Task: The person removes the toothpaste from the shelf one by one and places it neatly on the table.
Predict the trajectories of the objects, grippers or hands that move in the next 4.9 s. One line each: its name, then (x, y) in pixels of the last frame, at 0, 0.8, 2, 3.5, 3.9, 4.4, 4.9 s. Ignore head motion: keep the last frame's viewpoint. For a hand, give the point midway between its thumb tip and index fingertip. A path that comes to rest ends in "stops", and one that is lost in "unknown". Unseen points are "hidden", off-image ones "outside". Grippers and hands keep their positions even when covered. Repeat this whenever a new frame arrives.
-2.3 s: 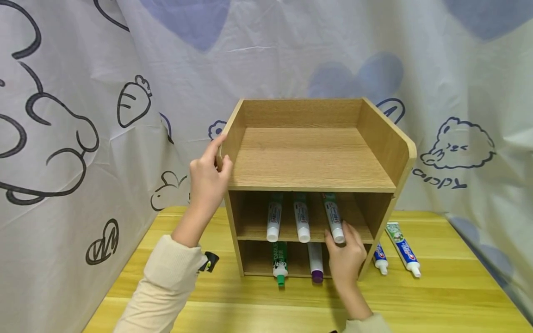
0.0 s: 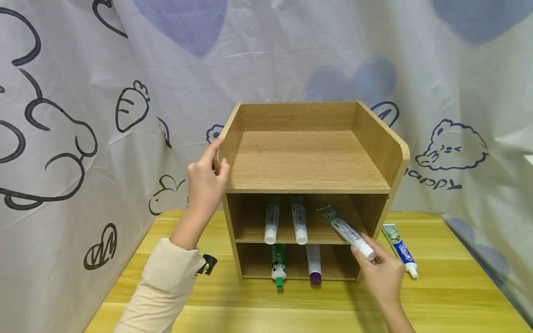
white and green toothpaste tube: (346, 231) (361, 235) (393, 253) (441, 252) (448, 245) (444, 244) (439, 247)
right hand: (352, 238) (375, 239) (411, 253) (452, 255) (453, 250) (447, 251) unknown

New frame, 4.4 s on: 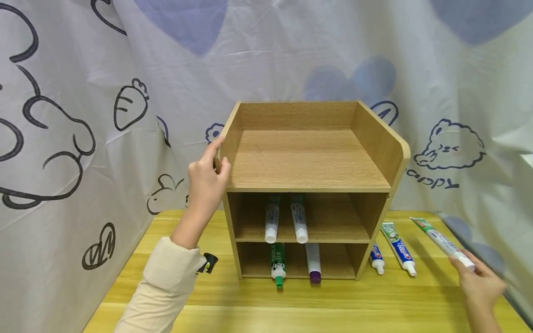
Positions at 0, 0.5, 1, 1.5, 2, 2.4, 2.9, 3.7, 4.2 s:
white and green toothpaste tube: (442, 242) (437, 246) (431, 249) (430, 249) (421, 243) (417, 243) stops

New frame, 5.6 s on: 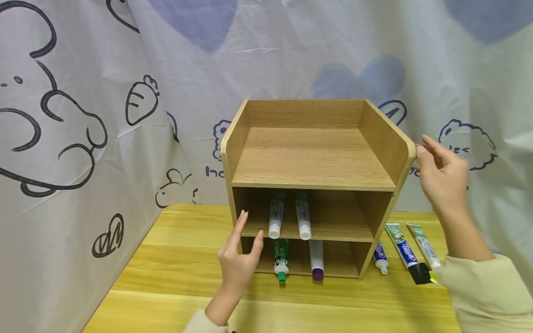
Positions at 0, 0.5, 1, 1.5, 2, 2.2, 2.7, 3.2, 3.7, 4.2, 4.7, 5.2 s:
white and green toothpaste tube: (276, 215) (276, 215) (276, 215) (276, 215) (273, 219) (272, 221) (269, 224) (268, 225) (270, 223) (265, 228) (260, 232) (252, 237)
left hand: (253, 219) (267, 227) (272, 229) (272, 228) (271, 230) (269, 232) (263, 237) (260, 238) (263, 233) (254, 237) (245, 241) (230, 247)
right hand: (412, 142) (398, 137) stops

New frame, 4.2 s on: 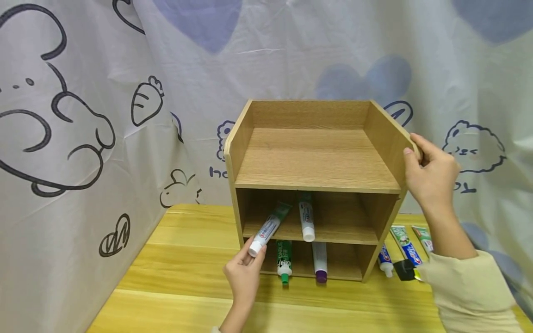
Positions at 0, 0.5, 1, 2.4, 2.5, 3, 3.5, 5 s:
white and green toothpaste tube: (269, 229) (263, 233) (255, 238) (227, 260) (224, 263) (203, 265) (190, 254) (229, 238)
left hand: (257, 238) (248, 241) (234, 247) (200, 260) (197, 262) (176, 266) (168, 261) (223, 240)

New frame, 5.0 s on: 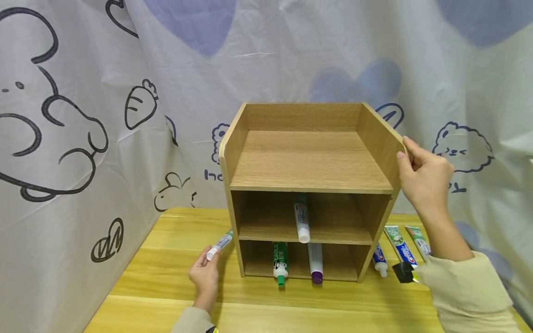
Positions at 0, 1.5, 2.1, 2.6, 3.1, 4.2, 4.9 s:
white and green toothpaste tube: (221, 244) (231, 247) stops
left hand: (216, 246) (234, 257) (228, 249) (224, 246) (228, 247) (271, 240) (298, 234)

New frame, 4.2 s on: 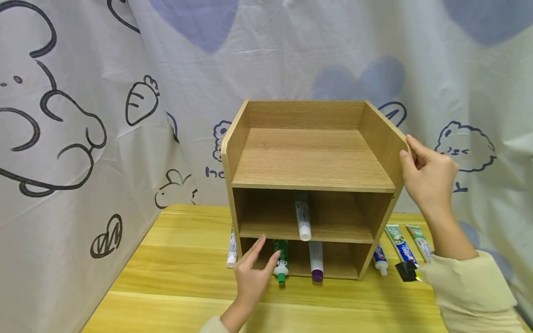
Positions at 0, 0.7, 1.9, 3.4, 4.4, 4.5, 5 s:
white and green toothpaste tube: (303, 216) (303, 216) (302, 217) (297, 225) (289, 231) (288, 232) (279, 237)
left hand: (271, 240) (298, 234) (306, 226) (287, 233) (269, 239) (267, 240) (254, 244)

